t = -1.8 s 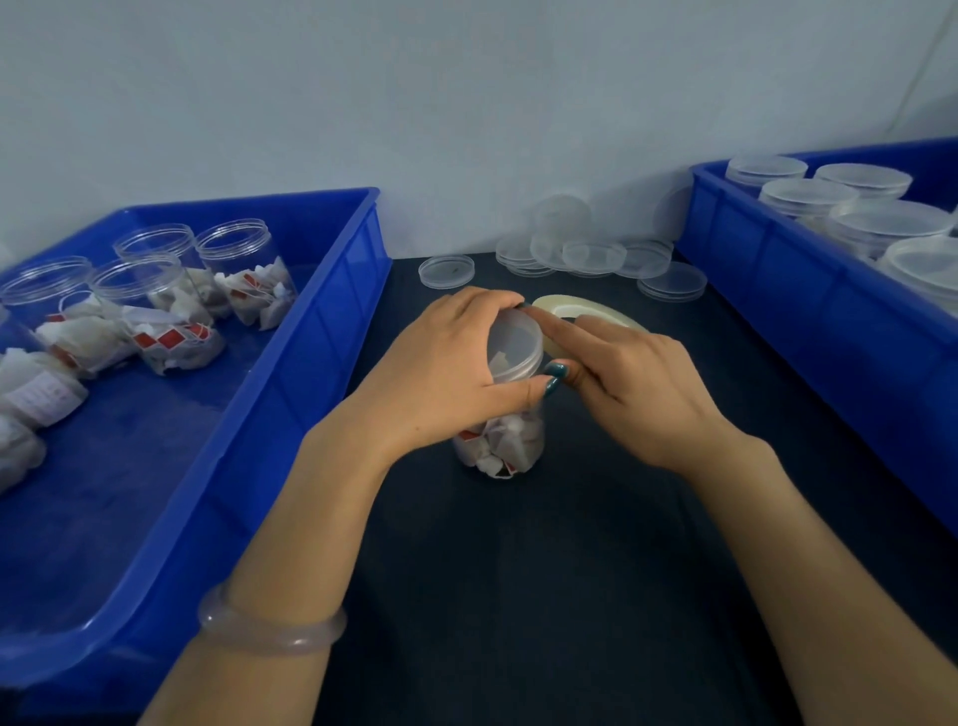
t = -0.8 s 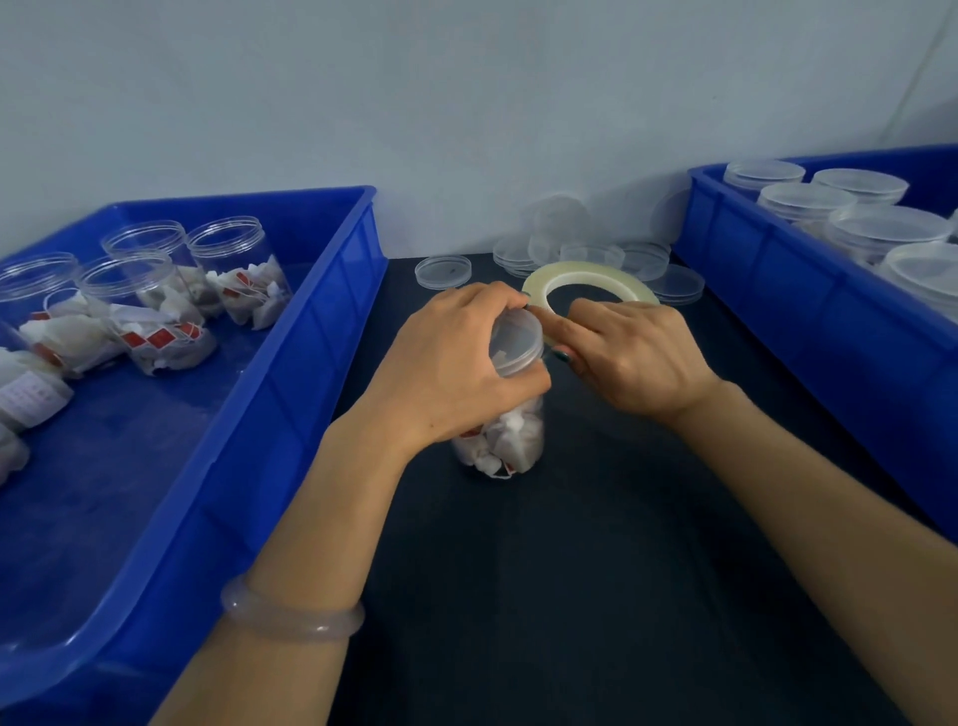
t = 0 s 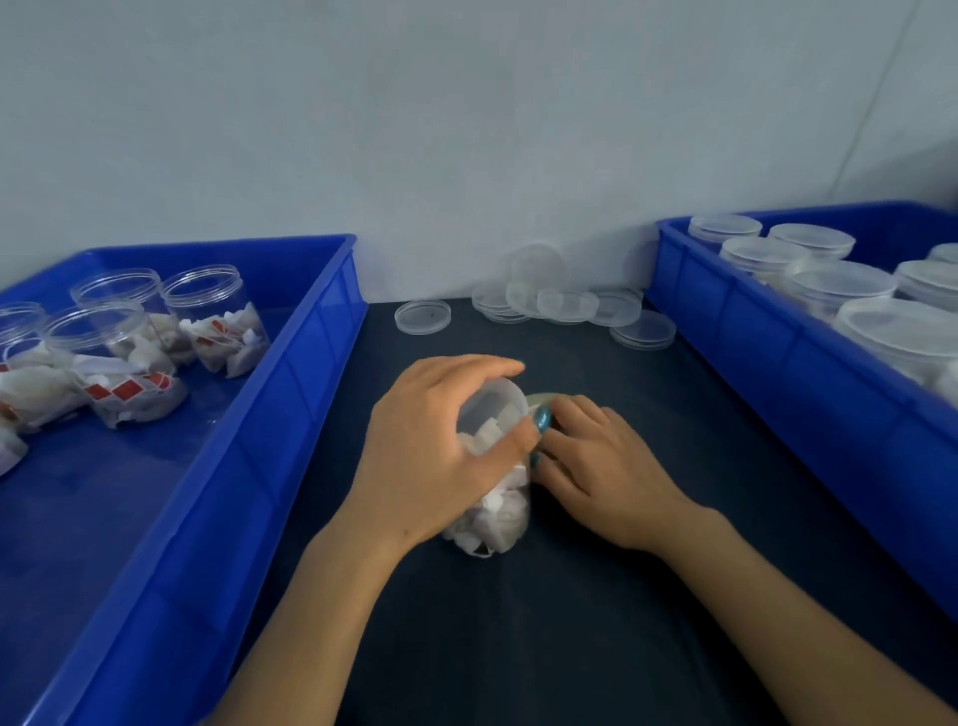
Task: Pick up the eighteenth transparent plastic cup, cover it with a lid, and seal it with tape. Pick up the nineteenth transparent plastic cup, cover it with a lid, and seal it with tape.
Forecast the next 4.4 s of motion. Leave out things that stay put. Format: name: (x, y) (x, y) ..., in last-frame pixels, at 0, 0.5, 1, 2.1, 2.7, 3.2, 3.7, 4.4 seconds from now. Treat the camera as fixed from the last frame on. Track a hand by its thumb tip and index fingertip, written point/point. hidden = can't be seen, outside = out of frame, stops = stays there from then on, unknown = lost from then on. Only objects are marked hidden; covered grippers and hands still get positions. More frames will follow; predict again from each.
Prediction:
clear plastic cup of tea bags: (489, 472) (489, 441) hidden hidden hidden hidden hidden hidden
roll of clear yellowish tape: (548, 407) (555, 420) (564, 438) stops
clear plastic cup of tea bags: (118, 367) (118, 367) (118, 367) (118, 367) (118, 367) (118, 367) (139, 363) (150, 297)
left hand: (533, 415)/(522, 364) (404, 378)/(447, 357) unknown
right hand: (537, 455)/(528, 451) (467, 421)/(518, 297) unknown

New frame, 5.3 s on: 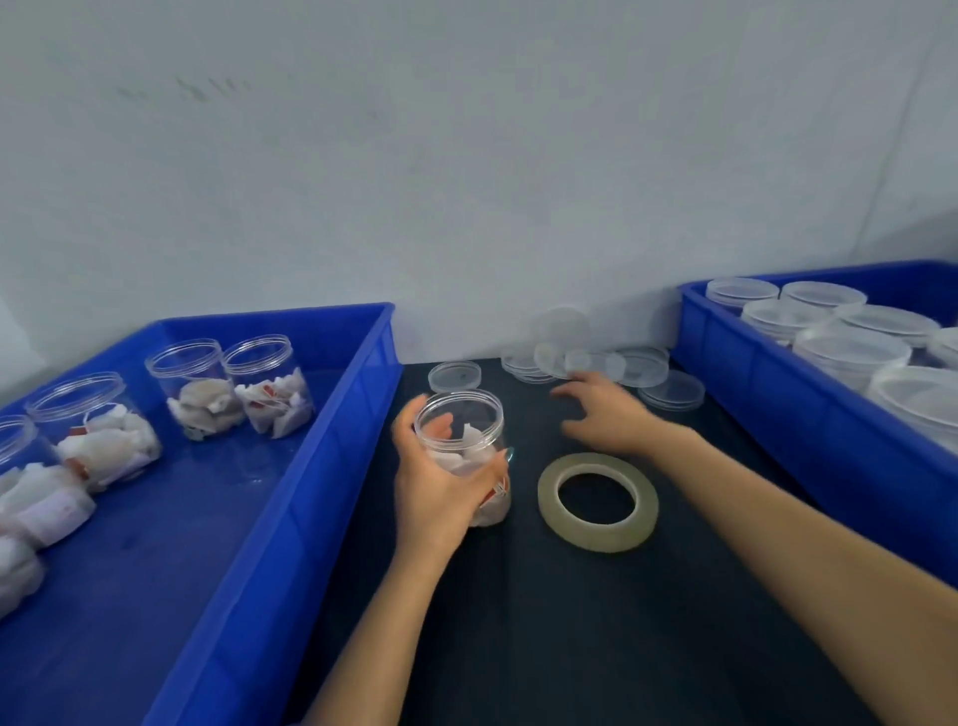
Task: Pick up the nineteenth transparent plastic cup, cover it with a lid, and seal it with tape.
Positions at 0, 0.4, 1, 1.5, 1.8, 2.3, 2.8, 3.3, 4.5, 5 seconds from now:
roll of clear yellowish tape: (597, 501) (597, 501) (597, 501) (597, 501) (597, 501) (597, 501) (597, 501) (597, 501) (596, 425) (592, 411)
clear plastic cup of tea bags: (467, 458) (478, 458) (502, 475) (503, 477) (501, 480) (497, 512) (488, 490) (487, 499) (512, 522) (512, 522)
round translucent plastic lid: (594, 364) (585, 347) (494, 410) (495, 431) (494, 438) (481, 449) (461, 438) (473, 432) (500, 463) (500, 463)
left hand: (509, 460)/(435, 397) (521, 463)/(456, 404) (549, 481)/(468, 402) (532, 455)/(470, 397) (538, 464)/(465, 419) (511, 445)/(469, 423) (451, 415)/(452, 392) (470, 419)/(456, 401) (526, 423)/(519, 374) (553, 436)/(553, 378)
right hand: (569, 428)/(556, 389) (590, 382)/(586, 363) (515, 396)/(497, 376) (484, 544)/(506, 427) (483, 528)/(506, 435) (480, 534)/(502, 457) (465, 512)/(495, 428) (466, 493)/(483, 458) (579, 428)/(584, 453) (549, 442)/(546, 426)

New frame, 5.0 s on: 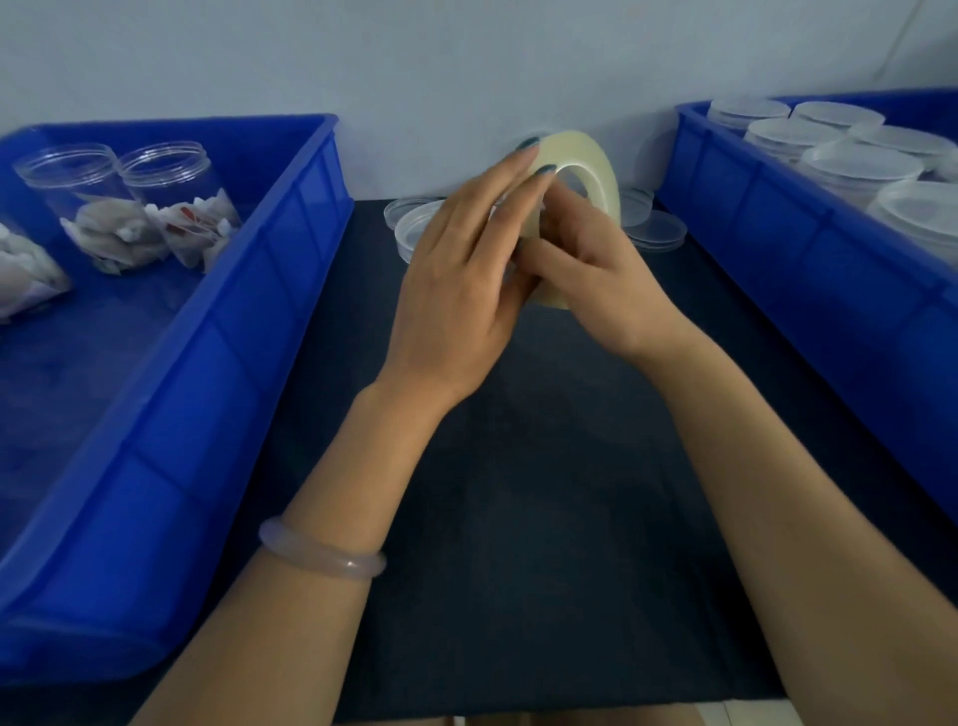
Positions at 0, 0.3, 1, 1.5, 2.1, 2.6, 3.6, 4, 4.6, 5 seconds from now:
roll of clear yellowish tape: (569, 210) (553, 212) (570, 210) (568, 214) (576, 205) (634, 229) (607, 217) (587, 230) (586, 223) (578, 237)
clear plastic cup of tea bags: (424, 251) (424, 251) (424, 251) (424, 251) (424, 251) (424, 251) (464, 285) (462, 287) (478, 290) (476, 298)
round translucent plastic lid: (424, 228) (424, 228) (424, 228) (424, 228) (424, 228) (424, 228) (456, 227) (457, 230) (477, 234) (467, 236)
left hand: (521, 242)/(525, 166) (498, 218)/(502, 187) (470, 202)/(462, 212) (519, 220)/(504, 204) (471, 202)/(468, 201) (401, 273)/(398, 268) (482, 279)/(419, 208) (449, 261)/(436, 214) (432, 207)/(427, 199) (505, 266)/(446, 213)
right hand: (517, 248)/(514, 236) (484, 262)/(507, 258) (498, 238)/(532, 200) (523, 255)/(541, 195) (514, 255)/(555, 226) (559, 250)/(629, 286) (540, 228)/(594, 260) (541, 241)/(589, 270) (545, 235)/(584, 262) (542, 240)/(578, 264)

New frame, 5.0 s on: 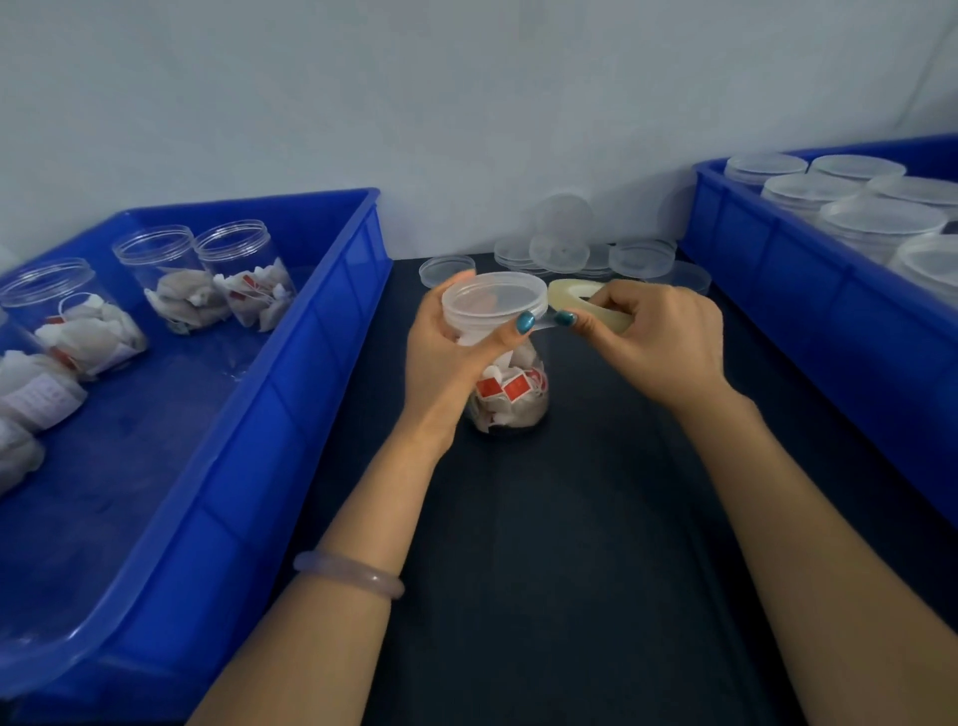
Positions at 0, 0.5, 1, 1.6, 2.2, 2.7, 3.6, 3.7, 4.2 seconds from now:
roll of clear yellowish tape: (596, 304) (585, 293) (586, 306) (602, 304) (606, 308) (591, 292) (586, 296) (580, 297) (577, 297)
clear plastic cup of tea bags: (503, 356) (505, 380) (514, 360) (498, 366) (518, 365) (509, 356) (517, 378) stops
round translucent plastic lid: (494, 299) (504, 302) (508, 301) (500, 296) (518, 301) (503, 303) (519, 326) (518, 325) (519, 306)
left hand: (530, 327)/(475, 279) (512, 320)/(534, 302) (527, 323)/(501, 285) (526, 329)/(492, 281) (520, 329)/(506, 298) (554, 341)/(479, 273) (531, 390)/(519, 275) (548, 388)/(535, 267) (584, 330)/(512, 284)
right hand: (563, 304)/(600, 322) (556, 299)/(604, 340) (539, 329)/(578, 340) (577, 307)/(614, 331) (566, 316)/(583, 327) (587, 302)/(585, 323) (564, 333)/(591, 323) (557, 336)/(587, 324) (583, 304)/(581, 316)

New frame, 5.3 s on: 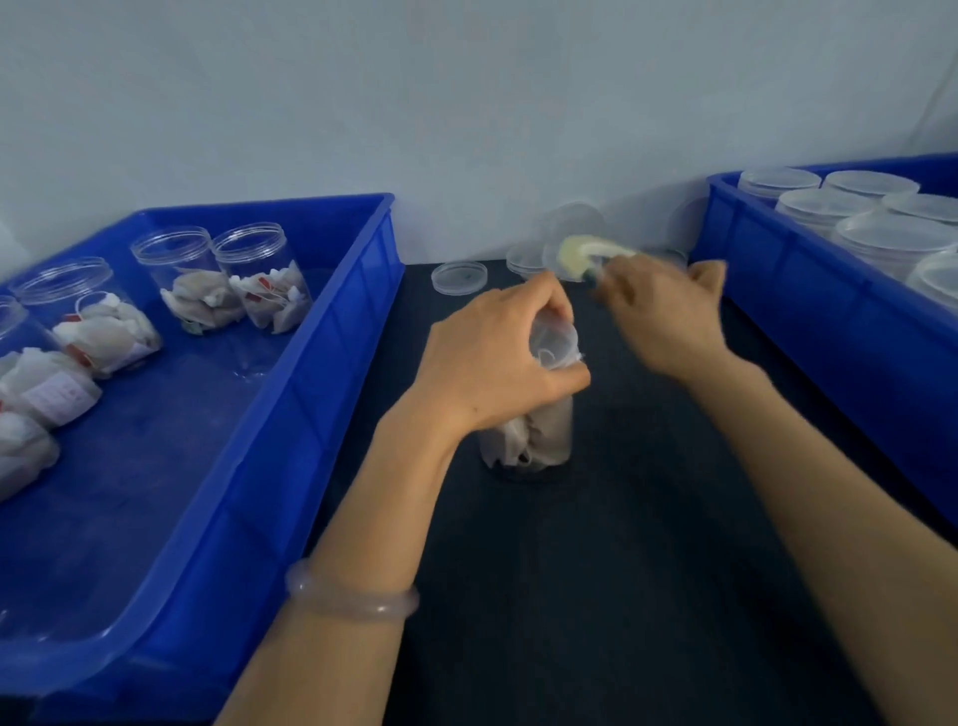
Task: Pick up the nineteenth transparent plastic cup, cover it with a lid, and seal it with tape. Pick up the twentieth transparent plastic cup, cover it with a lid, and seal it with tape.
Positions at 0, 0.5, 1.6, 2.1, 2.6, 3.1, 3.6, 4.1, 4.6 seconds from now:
roll of clear yellowish tape: (602, 259) (589, 378) (597, 375) stops
clear plastic cup of tea bags: (530, 400) (529, 402) hidden hidden hidden outside stops
round translucent plastic lid: (545, 340) (539, 334) hidden hidden hidden outside stops
left hand: (591, 369)/(572, 323) (560, 298)/(554, 317) unknown
right hand: (617, 264)/(620, 299) (581, 377)/(550, 343) unknown

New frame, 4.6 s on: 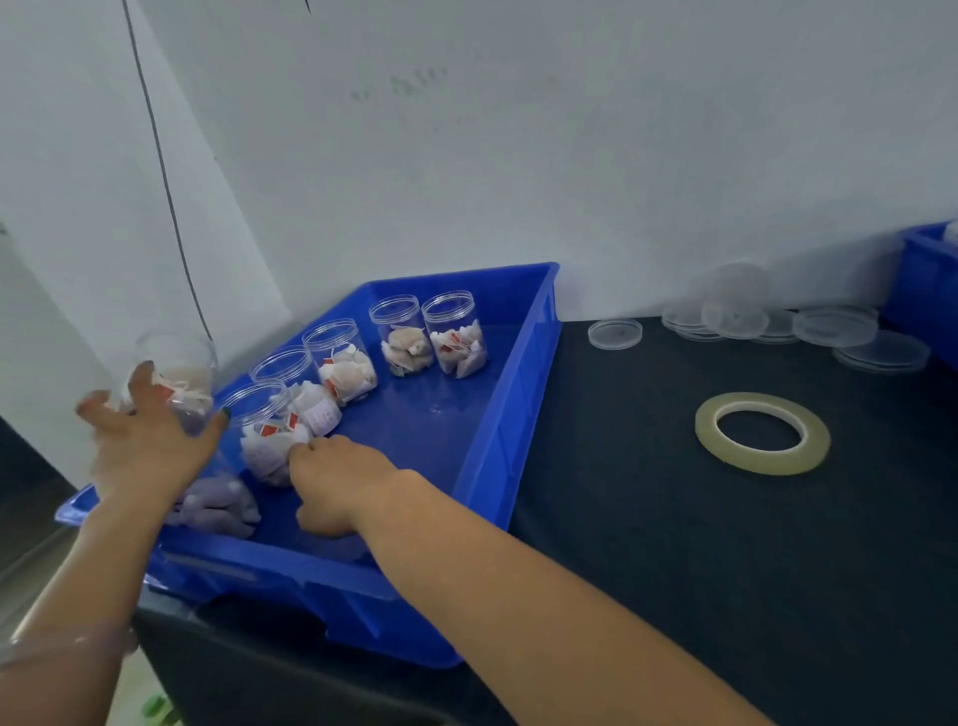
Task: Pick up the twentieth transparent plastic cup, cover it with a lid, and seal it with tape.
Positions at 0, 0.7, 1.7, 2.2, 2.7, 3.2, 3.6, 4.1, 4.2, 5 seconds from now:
clear plastic cup of tea bags: (168, 392) (328, 325) (665, 402) (676, 404) (704, 411) (708, 412) (709, 421) (712, 418) (709, 418) (724, 442)
round translucent plastic lid: (882, 352) (882, 352) (882, 352) (865, 356) (842, 362) (812, 307) (710, 367) (714, 369) (710, 368) (705, 369)
left hand: (226, 417)/(149, 368) (362, 397)/(277, 355) (698, 417)/(637, 346) (713, 423)/(648, 347) (739, 442)/(683, 359) (749, 442)/(689, 360) (741, 432)/(681, 350) (755, 401)/(700, 347) (749, 404)/(700, 352) (720, 369)/(718, 371)
right hand: (305, 505)/(302, 470) (312, 336)/(393, 272) (842, 390)/(866, 339) (834, 383)/(879, 340) (828, 384)/(852, 359) (793, 318)/(813, 271) (692, 399)/(685, 358) (683, 447)/(715, 366) (679, 448)/(703, 374) (740, 427)/(675, 422)

